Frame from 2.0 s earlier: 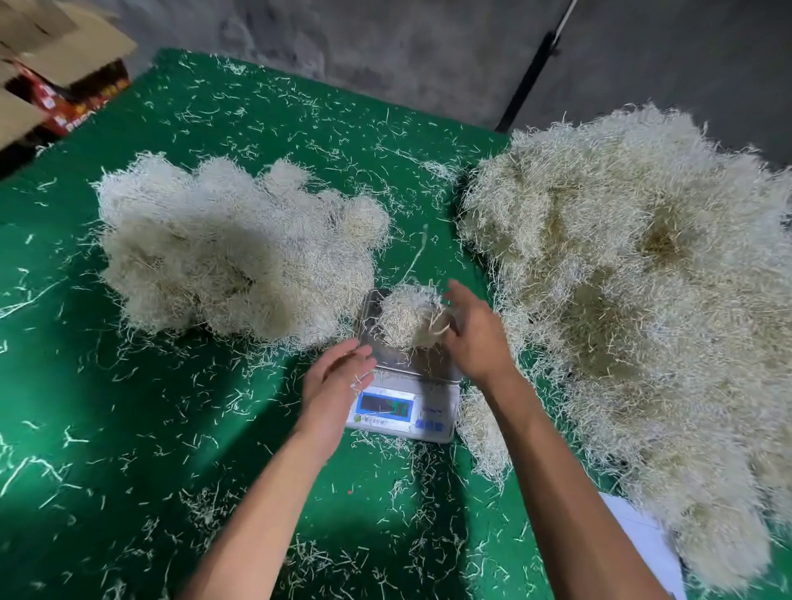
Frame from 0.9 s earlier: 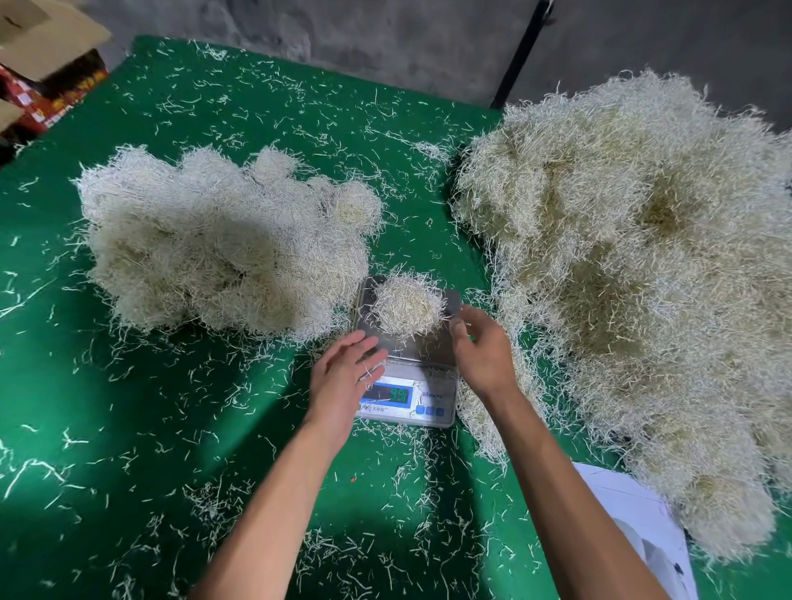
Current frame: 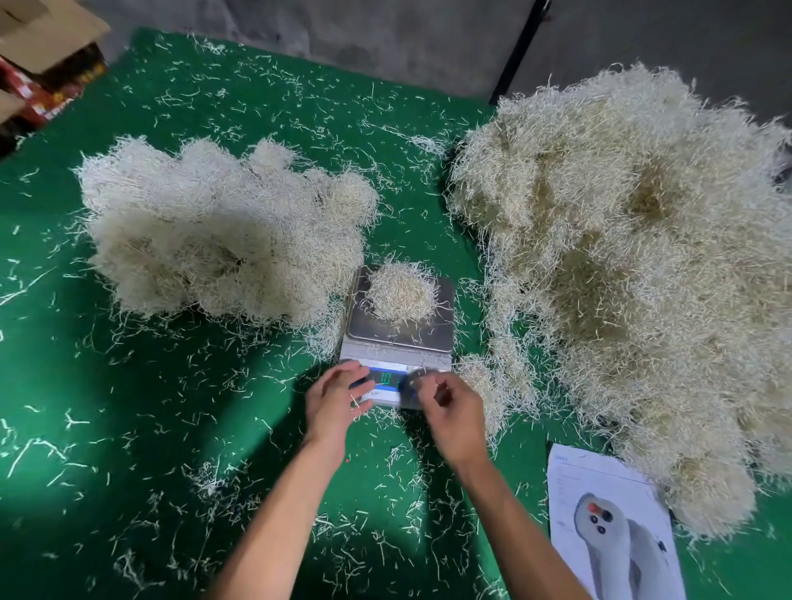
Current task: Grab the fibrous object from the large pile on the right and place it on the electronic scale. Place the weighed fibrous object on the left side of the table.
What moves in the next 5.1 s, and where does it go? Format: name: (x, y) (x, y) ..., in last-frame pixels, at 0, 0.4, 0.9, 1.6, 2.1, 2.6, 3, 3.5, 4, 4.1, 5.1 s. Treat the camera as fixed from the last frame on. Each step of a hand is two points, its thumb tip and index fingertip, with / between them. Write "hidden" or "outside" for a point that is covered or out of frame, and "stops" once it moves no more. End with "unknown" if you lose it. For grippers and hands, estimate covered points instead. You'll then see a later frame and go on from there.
ball of pale shredded fibers: (402, 292) (402, 292) (402, 292) (402, 292) (371, 283) (369, 291) (365, 304) (312, 216) hidden hidden hidden
ball of pale shredded fibers: (484, 390) (484, 390) (484, 390) (484, 390) (484, 390) (484, 390) (484, 390) (484, 390) (484, 390) (484, 390) (505, 428)
left hand: (353, 372)/(359, 366) (348, 368)/(355, 361) (356, 387)/(363, 380) (360, 336)/(354, 310) (349, 256)/(380, 268) (382, 282)/(412, 299) (361, 274)/(391, 285) (320, 320)/(345, 321) (372, 346)/(379, 313) (375, 339)/(383, 314) (456, 456)/(454, 442)
right hand: (423, 381)/(417, 387) (428, 286)/(434, 272) (394, 419)/(420, 418) (424, 321)/(443, 303) (354, 254)/(360, 282) (347, 259)/(333, 269) (350, 276)/(342, 263) (335, 174)/(322, 195) (453, 310)/(456, 314) (477, 335)/(480, 334) (477, 388)/(492, 355)

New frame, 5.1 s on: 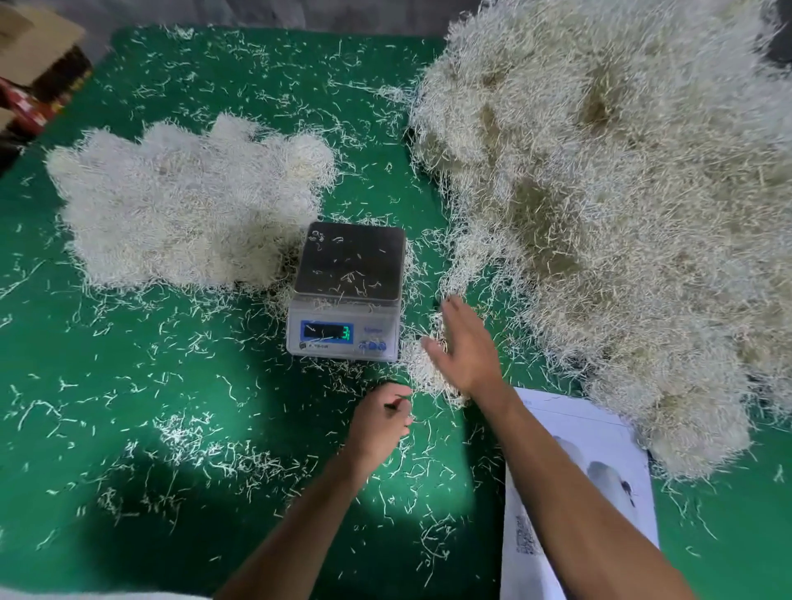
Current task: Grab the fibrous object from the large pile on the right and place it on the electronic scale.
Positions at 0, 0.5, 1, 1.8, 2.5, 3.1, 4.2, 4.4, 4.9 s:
ball of pale shredded fibers: (434, 367) (404, 405) (384, 384) (341, 238) (344, 191) (344, 191) (355, 228) (352, 235) (352, 251)
left hand: (406, 402)/(408, 389) (412, 363)/(422, 377) (380, 368)/(372, 362) (339, 231)/(341, 214) (269, 251)/(312, 268) (308, 210)/(341, 229) (342, 224)/(336, 232) (324, 227)/(331, 224) (299, 236)/(295, 225)
right hand: (425, 334)/(445, 301) (417, 365)/(405, 403) (426, 333)/(427, 324) (292, 180)/(301, 190) (382, 232)/(390, 259) (370, 224)/(373, 228) (346, 236)/(379, 228) (344, 249)/(382, 228) (366, 266)/(419, 240)

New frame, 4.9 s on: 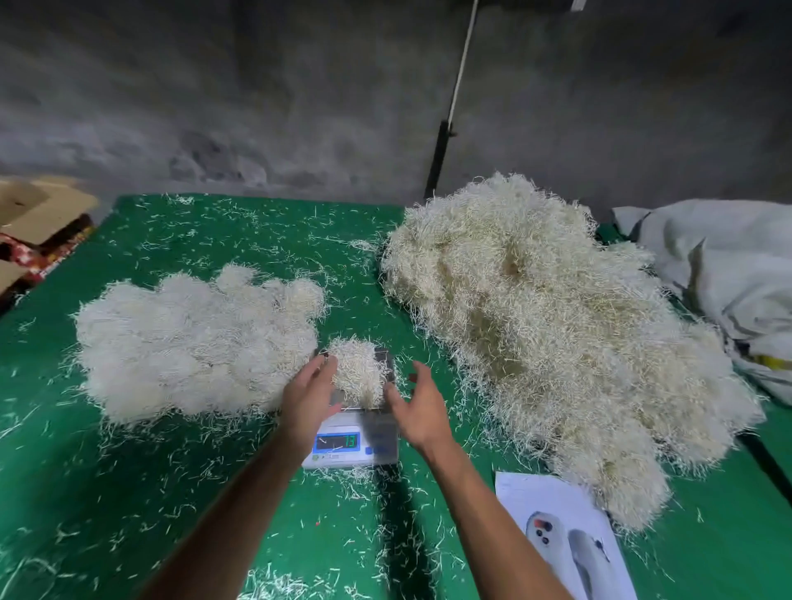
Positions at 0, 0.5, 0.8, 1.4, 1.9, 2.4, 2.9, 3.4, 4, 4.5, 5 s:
left hand: (335, 363)/(324, 355) (296, 346)/(299, 337) (286, 349)/(289, 344) (374, 411)/(374, 410) (460, 376)/(453, 373) (413, 395)/(406, 373) (420, 440)/(423, 430) (346, 496)/(344, 461) (293, 433)/(310, 400) (319, 522)/(322, 499) (275, 539)/(268, 506)
right hand: (385, 382)/(416, 359) (390, 369)/(417, 344) (399, 370)/(423, 349) (408, 446)/(423, 422) (455, 403)/(455, 372) (430, 388)/(425, 363) (431, 454)/(423, 420) (397, 463)/(396, 447) (366, 484)/(396, 458) (347, 530)/(337, 485) (298, 523)/(308, 507)

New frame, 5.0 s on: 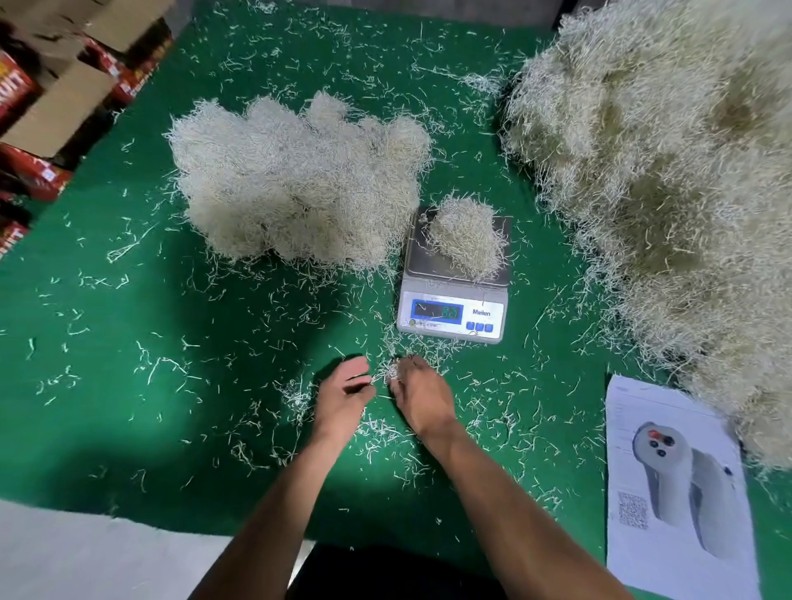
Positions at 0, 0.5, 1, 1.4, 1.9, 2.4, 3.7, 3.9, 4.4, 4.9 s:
left hand: (373, 389)/(366, 359) (399, 288)/(402, 285) (399, 303)/(401, 297) (409, 321)/(413, 315) (424, 343)/(424, 325) (379, 337)/(380, 303) (373, 429)/(393, 394) (337, 422)/(332, 388) (381, 408)/(380, 379) (378, 390)/(387, 374)
right hand: (394, 380)/(403, 367) (483, 192)/(485, 205) (540, 225)/(527, 250) (530, 291)/(527, 295) (498, 326)/(502, 326) (431, 369)/(422, 360) (448, 432)/(435, 409) (468, 418)/(465, 394) (460, 415)/(461, 389) (403, 439)/(424, 390)

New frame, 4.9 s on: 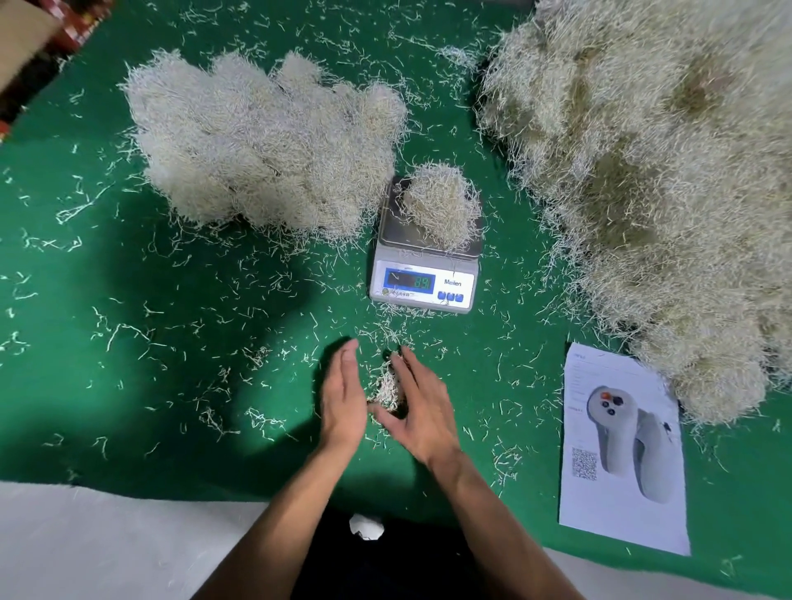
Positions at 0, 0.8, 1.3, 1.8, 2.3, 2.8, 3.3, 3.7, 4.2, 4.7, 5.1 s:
small tuft of pale fibers: hidden hidden hidden hidden hidden (538, 306) (517, 291) (499, 293) (499, 278) (513, 268) (487, 246)
left hand: (350, 353)/(359, 339) (369, 236)/(390, 239) (381, 197)/(404, 205) (493, 274)/(497, 271) (538, 295)/(538, 291) (537, 294)/(536, 298) (526, 292)/(498, 294) (511, 295)/(478, 293) (480, 293)/(471, 292) (464, 280)/(462, 277) (512, 262)/(507, 284)
right hand: (375, 401)/(396, 355) (440, 222)/(443, 211) (527, 136)/(499, 155) (541, 277)/(553, 261) (569, 304)/(561, 296) (568, 292)/(572, 284) (528, 295)/(523, 305) (522, 292)/(513, 301) (524, 282)/(516, 282) (529, 282)/(530, 270) (509, 253)/(509, 259)

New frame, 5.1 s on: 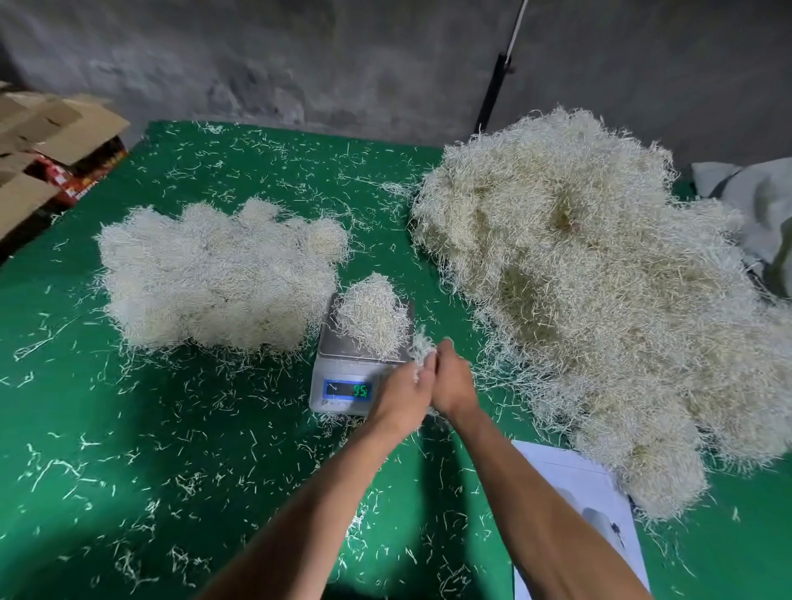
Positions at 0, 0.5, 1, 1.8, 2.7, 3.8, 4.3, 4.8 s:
ball of pale shredded fibers: (372, 315) (372, 315) (372, 315) (372, 315) (372, 315) (381, 305) (375, 287) (383, 270)
small tuft of pale fibers: (424, 348) (492, 353) stops
left hand: (426, 370)/(424, 391) (386, 350)/(382, 340) (366, 344)/(362, 327) (349, 290)/(342, 291) (308, 369)/(312, 354) (385, 308)/(378, 300) (356, 285)/(369, 284) (392, 282)/(392, 262)
right hand: (431, 359)/(433, 364) (427, 342)/(423, 354) (386, 331)/(388, 334) (413, 294)/(408, 293) (418, 360)/(418, 354) (388, 276)/(385, 304) (375, 279)/(374, 274) (382, 221)/(376, 199)

